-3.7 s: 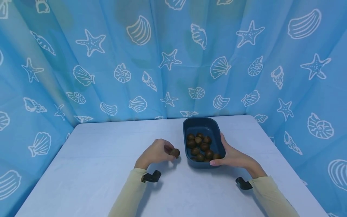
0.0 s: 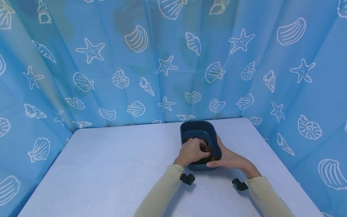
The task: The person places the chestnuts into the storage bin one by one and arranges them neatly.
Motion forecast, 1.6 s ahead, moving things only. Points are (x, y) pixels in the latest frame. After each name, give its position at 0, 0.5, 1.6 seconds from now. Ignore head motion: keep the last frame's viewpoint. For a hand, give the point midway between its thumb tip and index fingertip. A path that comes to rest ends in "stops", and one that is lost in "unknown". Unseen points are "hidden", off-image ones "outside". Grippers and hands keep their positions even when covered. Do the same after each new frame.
left hand: (210, 149) (207, 143) (161, 129)

